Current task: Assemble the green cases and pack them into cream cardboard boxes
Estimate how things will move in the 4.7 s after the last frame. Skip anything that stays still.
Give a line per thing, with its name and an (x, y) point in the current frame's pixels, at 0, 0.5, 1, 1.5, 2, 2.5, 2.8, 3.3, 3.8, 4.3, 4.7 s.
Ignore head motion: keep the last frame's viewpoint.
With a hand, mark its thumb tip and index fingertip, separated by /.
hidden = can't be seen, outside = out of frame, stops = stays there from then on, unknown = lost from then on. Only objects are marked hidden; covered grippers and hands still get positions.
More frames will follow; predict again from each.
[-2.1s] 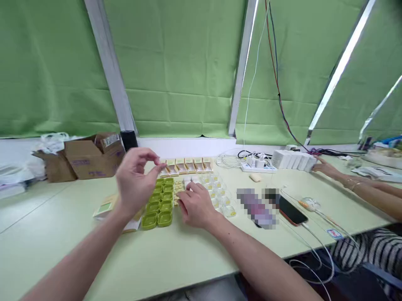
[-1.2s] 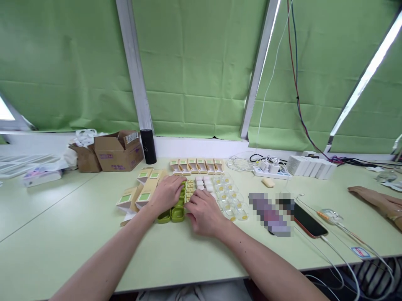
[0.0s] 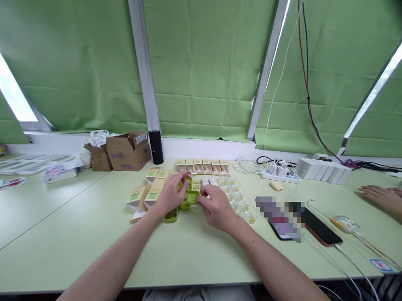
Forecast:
green plastic case: (193, 197) (198, 179) (200, 172) (201, 183) (202, 181) (203, 180) (204, 182) (205, 181) (203, 185) (194, 177) (191, 173)
left hand: (188, 181)/(191, 174) (195, 186)/(197, 175) (199, 179)/(198, 169) (199, 190)/(199, 179) (198, 188)/(199, 176) (199, 186)/(200, 176) (200, 186)/(201, 181) (197, 185)/(200, 185) (200, 189)/(203, 177) (197, 182)/(193, 170) (193, 178)/(189, 168)
right hand: (204, 201)/(199, 205) (210, 184)/(203, 187) (214, 183)/(210, 171) (210, 189)/(206, 180) (211, 187)/(208, 181) (208, 188)/(207, 176) (206, 189)/(208, 176) (205, 187)/(208, 177) (205, 187)/(206, 180) (209, 185)/(208, 183) (202, 204)/(200, 207)

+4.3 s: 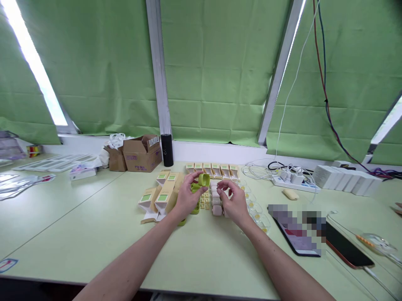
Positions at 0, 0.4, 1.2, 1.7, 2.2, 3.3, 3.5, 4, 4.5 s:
green plastic case: (204, 180) (201, 176) (204, 180) (201, 179) (205, 183) (207, 185) (208, 185) (208, 188) (209, 190)
small pale yellow insert: hidden hidden hidden (209, 200) (216, 189) (215, 183) (214, 183) (211, 187) hidden
left hand: (206, 186)/(203, 173) (203, 181)/(199, 171) (207, 187)/(200, 175) (204, 184)/(198, 175) (206, 188)/(201, 177) (208, 191)/(204, 179) (208, 192)/(205, 180) (211, 194)/(208, 182) (212, 197)/(211, 183)
right hand: (219, 189)/(217, 186) (211, 208)/(209, 211) (207, 208)/(206, 209) (212, 200)/(210, 203) (217, 186)/(219, 187) (214, 186)/(216, 185) (215, 187)/(214, 182) (217, 189)/(209, 187) (215, 189)/(211, 190)

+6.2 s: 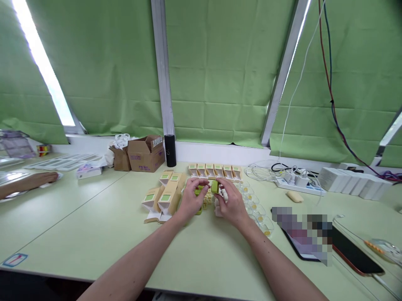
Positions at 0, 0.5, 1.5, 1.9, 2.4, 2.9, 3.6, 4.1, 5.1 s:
right hand: (219, 194)/(215, 179) (220, 195)/(214, 181) (221, 195)/(214, 182) (221, 195)/(214, 182) (221, 194)/(215, 181) (219, 193)/(216, 179) (219, 194)/(212, 188) stops

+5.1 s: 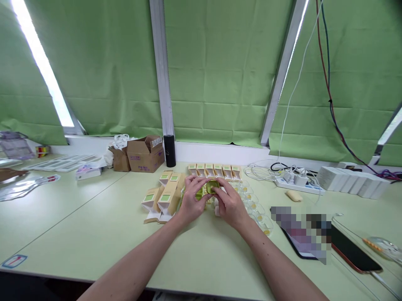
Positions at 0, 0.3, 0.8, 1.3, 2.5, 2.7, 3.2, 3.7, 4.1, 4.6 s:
green plastic case: (212, 186) (213, 186) (214, 183) (213, 183) (211, 186) (204, 182) (202, 181) (202, 181) (204, 182) (205, 184)
white rounded cube: hidden hidden hidden hidden (229, 212) (229, 212) (229, 211) (228, 210) (220, 179) (221, 183)
left hand: (211, 192)/(212, 181) (211, 192)/(212, 180) (208, 189)/(210, 178) (207, 185)/(207, 184) (210, 193)/(209, 180) (209, 189)/(202, 177) (208, 188)/(199, 177) (208, 189)/(199, 177) (209, 190)/(201, 178) (210, 192)/(202, 179)
right hand: (219, 194)/(210, 190) (219, 193)/(210, 187) (219, 190)/(216, 182) (216, 192)/(217, 177) (219, 190)/(219, 177) (228, 183)/(226, 181) (231, 215)/(229, 208) (236, 213)/(231, 208) (223, 179)/(221, 176) (220, 183)/(223, 179)

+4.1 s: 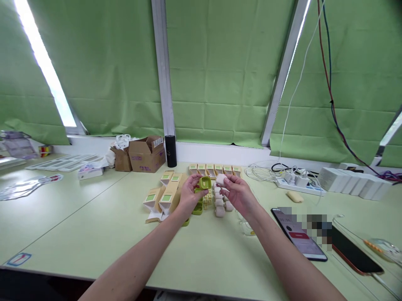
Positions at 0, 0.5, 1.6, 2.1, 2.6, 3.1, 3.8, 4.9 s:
green plastic case: (205, 182) (206, 185) (207, 186) (209, 188) (211, 189) (213, 191) (213, 188) (209, 188)
white rounded cube: (221, 180) (222, 184) (222, 185) (219, 187) (219, 190) (218, 190) (218, 188) (214, 190)
left hand: (210, 191)/(202, 178) (211, 193)/(203, 179) (208, 193)/(206, 180) (210, 195)/(209, 182) (213, 196)/(212, 183) (213, 197)/(213, 185) (213, 195)/(215, 178) (213, 190)/(214, 180)
right hand: (224, 179)/(223, 177) (222, 184)/(224, 180) (218, 186)/(222, 182) (218, 184)/(217, 184) (216, 186)/(218, 194) (216, 186)/(215, 193) (217, 185)/(215, 185) (216, 194)/(209, 184)

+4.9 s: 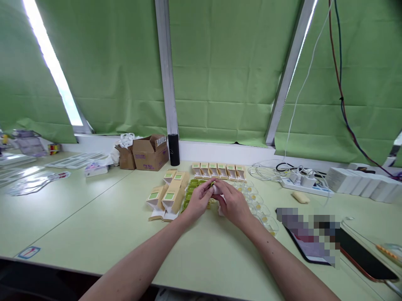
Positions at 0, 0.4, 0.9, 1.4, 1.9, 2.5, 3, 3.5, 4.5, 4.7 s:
green plastic case: (212, 187) (213, 185) (213, 187) (212, 189) (212, 188) (214, 186) (218, 187) (216, 185) (204, 177) (203, 177)
white rounded cube: (217, 189) (217, 189) (217, 190) (216, 190) (216, 189) (217, 185) (224, 190) (223, 188) (208, 178) (207, 178)
left hand: (216, 188)/(217, 178) (217, 187)/(216, 178) (217, 188)/(217, 179) (221, 191)/(220, 181) (220, 189)/(218, 179) (217, 186)/(217, 179) (211, 192)/(219, 180) (214, 191)/(216, 177) (204, 176)/(206, 180) (203, 175)/(206, 181)
right hand: (219, 193)/(212, 183) (219, 193)/(212, 182) (220, 193)/(214, 183) (220, 193)/(214, 186) (218, 195)/(214, 182) (219, 192)/(218, 182) (224, 181)/(222, 185) (227, 180)/(223, 192) (261, 229)/(254, 225) (263, 229)/(258, 233)

